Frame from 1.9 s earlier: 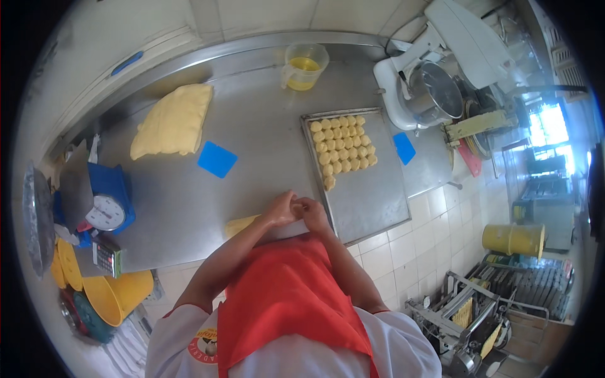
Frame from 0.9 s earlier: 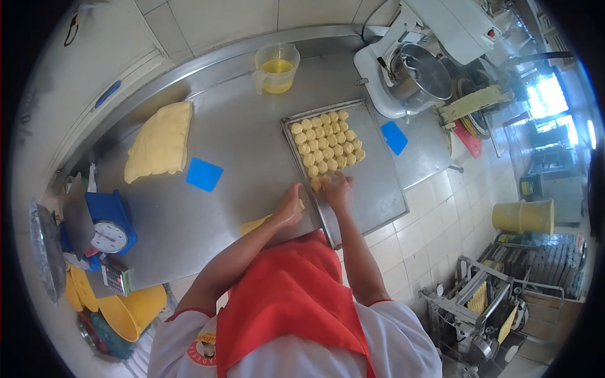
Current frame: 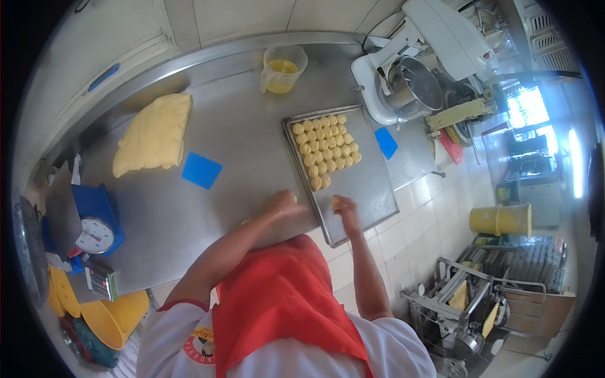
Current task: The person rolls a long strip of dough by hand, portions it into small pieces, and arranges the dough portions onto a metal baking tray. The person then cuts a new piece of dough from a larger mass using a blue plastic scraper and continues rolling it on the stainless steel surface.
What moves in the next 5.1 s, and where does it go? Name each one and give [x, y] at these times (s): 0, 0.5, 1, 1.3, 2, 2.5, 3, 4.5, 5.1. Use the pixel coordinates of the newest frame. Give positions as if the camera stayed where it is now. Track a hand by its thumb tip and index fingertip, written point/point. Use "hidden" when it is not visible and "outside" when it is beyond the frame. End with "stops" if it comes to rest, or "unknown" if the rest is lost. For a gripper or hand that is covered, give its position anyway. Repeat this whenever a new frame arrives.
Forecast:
short dough strip: [284, 203] [259, 223] [262, 221] [291, 199] [285, 208] [266, 216] [275, 210] [245, 174] [257, 204]
small dough piece: [335, 201] [329, 176] stops
small dough piece: hidden hidden hidden [341, 200] [336, 173] stops
left hand: [297, 205]/[292, 202] [293, 215]/[293, 190] [294, 217]/[289, 215] [293, 207]/[290, 201] [288, 224]/[286, 207] [279, 199]/[271, 196] [274, 221]/[272, 204] [252, 185]/[238, 167] [293, 202]/[288, 196]
right hand: [336, 200]/[333, 195] [303, 203]/[304, 196] [296, 203]/[299, 206] [342, 200]/[337, 196] [291, 203]/[290, 200] [296, 217]/[291, 219] [348, 169]/[357, 167] [257, 184]/[259, 163] [289, 190]/[290, 183]

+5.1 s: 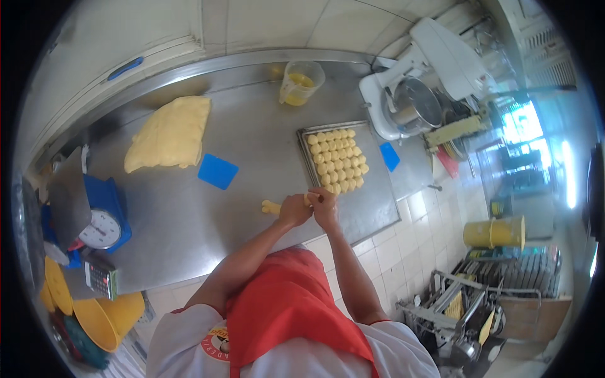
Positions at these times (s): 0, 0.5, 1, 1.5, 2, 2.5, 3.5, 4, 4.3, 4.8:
short dough strip: [278, 207] [290, 213] [290, 205] [289, 212] [279, 214] [291, 213] [302, 209] [317, 222] [318, 220] [320, 216]
small dough piece: hidden hidden hidden hidden [315, 232] [326, 199] [332, 200] stops
small dough piece: hidden hidden hidden hidden hidden hidden hidden [325, 219] [332, 209] [343, 194]
left hand: [312, 207]/[307, 202] [321, 217]/[319, 216] [300, 209]/[301, 200] [313, 217]/[311, 201] [306, 218]/[300, 218] [296, 220]/[300, 204] [298, 219]/[301, 207] [315, 232]/[315, 222] [326, 227]/[321, 226] [317, 227]/[327, 208]
right hand: [311, 196]/[311, 189] [325, 206]/[326, 208] [365, 183]/[362, 183] [310, 211]/[308, 206] [311, 224]/[308, 231] [328, 202]/[333, 198] [335, 203]/[337, 199] [322, 217]/[319, 215] [331, 216]/[330, 221] [340, 196]/[345, 190]

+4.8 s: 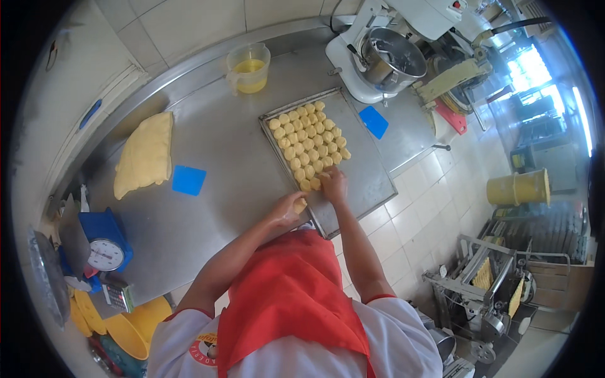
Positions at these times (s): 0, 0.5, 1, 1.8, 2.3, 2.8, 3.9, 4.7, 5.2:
blue plastic scraper: [188, 180] [188, 180] [188, 180] [188, 180] [188, 180] [188, 180] [199, 138] [188, 106] [165, 137]
large dough mass: [145, 155] [145, 155] [145, 155] [145, 155] [145, 155] [145, 155] [152, 161] [155, 161] [147, 167]
small dough piece: hidden [310, 205] [321, 193] [336, 176] stops
small dough piece: hidden hidden hidden hidden [360, 232] [348, 168] hidden hidden hidden
left hand: [299, 217]/[307, 194] [312, 219]/[309, 212] [296, 201]/[290, 197] [349, 202]/[342, 199] [324, 194]/[317, 194] [277, 238]/[276, 242] [162, 120]/[163, 117] [160, 134]/[161, 128] [161, 140]/[164, 134]
right hand: [323, 177]/[329, 170] [314, 197]/[314, 198] [310, 228]/[304, 230] [355, 187]/[352, 187] [349, 224]/[344, 226] [341, 168]/[349, 160] [204, 137]/[206, 135] [191, 103]/[196, 100] [167, 139]/[174, 136]

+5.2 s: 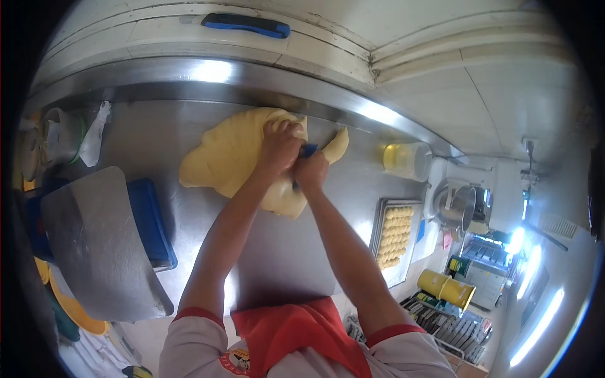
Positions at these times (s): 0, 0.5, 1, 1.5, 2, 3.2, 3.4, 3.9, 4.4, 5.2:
blue plastic scraper: [306, 154] [294, 180] [301, 201] [309, 223] stops
long dough strip: [334, 148] [334, 148] [334, 148] [344, 175] [338, 221] [311, 276] [302, 260] [303, 281] [319, 281] [307, 276]
large dough mass: [246, 159] [245, 158] [256, 156] stops
left hand: [296, 149]/[302, 145] [283, 178]/[293, 164] [287, 182]/[296, 165] [329, 168]/[348, 156] [317, 224]/[317, 193] [277, 264]/[262, 256] [248, 253]/[237, 236] [333, 274]/[330, 259] [302, 287]/[296, 275] [331, 286]/[331, 271]
right hand: [301, 153]/[307, 154] [288, 182]/[297, 179] [297, 197]/[305, 189] [302, 200]/[334, 195] [343, 237]/[349, 215] [332, 264]/[338, 251] [344, 238]/[355, 224] [334, 278]/[344, 265] [341, 272]/[348, 257] [341, 278]/[350, 265]

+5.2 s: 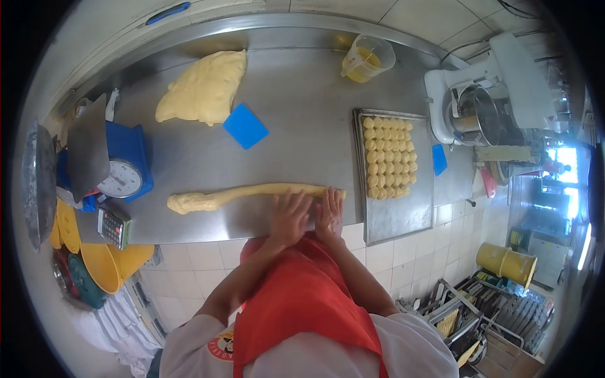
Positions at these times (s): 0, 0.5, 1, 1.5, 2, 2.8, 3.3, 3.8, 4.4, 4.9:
long dough strip: [255, 190] [266, 169] [276, 210] [259, 210] [250, 209] [255, 207] [233, 206] [247, 211] [223, 207] [241, 209]
small dough piece: hidden hidden hidden hidden [408, 202] [413, 190] stops
small dough piece: hidden hidden hidden hidden hidden hidden [373, 221] [374, 208] stops
left hand: [302, 215]/[298, 194] [295, 176]/[283, 153] [345, 206]/[342, 190] [352, 220]/[347, 217] [325, 196]/[332, 188] [335, 217]/[332, 212] [325, 205]/[332, 193] [327, 216]/[337, 195] [321, 191]/[316, 190] [313, 207]/[322, 188]
right hand: [316, 206]/[327, 190] [313, 164]/[320, 147] [354, 200]/[352, 192] [363, 206]/[360, 212] [409, 199]/[409, 195] [344, 205]/[345, 204] [371, 220]/[375, 215] [334, 212]/[334, 204] [330, 229]/[325, 230] [368, 205]/[375, 203]

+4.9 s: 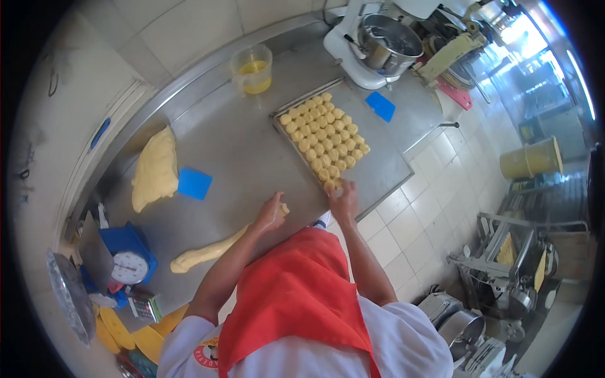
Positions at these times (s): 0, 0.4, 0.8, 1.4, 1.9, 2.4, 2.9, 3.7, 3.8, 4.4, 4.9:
long dough strip: [223, 247] [222, 246] [209, 254] [206, 255] [212, 251] [195, 258] [205, 254] [186, 261] [190, 259] [197, 256] [185, 262]
small dough piece: hidden hidden [301, 229] [347, 175] stops
small dough piece: hidden hidden hidden hidden hidden hidden [246, 224] [374, 186] [386, 163] [358, 173] [358, 173]
left hand: [283, 215]/[282, 195] [289, 216]/[286, 211] [279, 206]/[277, 203] [277, 214]/[273, 193] [281, 216]/[278, 213] [257, 217]/[261, 203] [270, 220]/[268, 214] [249, 217]/[248, 207] [246, 219]/[247, 209] [259, 222]/[258, 210] [253, 214]/[249, 212]
right hand: [326, 186]/[334, 180] [285, 201]/[288, 202] [312, 216]/[309, 215] [284, 207]/[281, 199] [278, 209]/[285, 208] [355, 172]/[359, 167] [265, 212]/[262, 206] [358, 188]/[356, 186] [367, 170]/[371, 167] [255, 211]/[254, 208] [265, 228]/[262, 226]

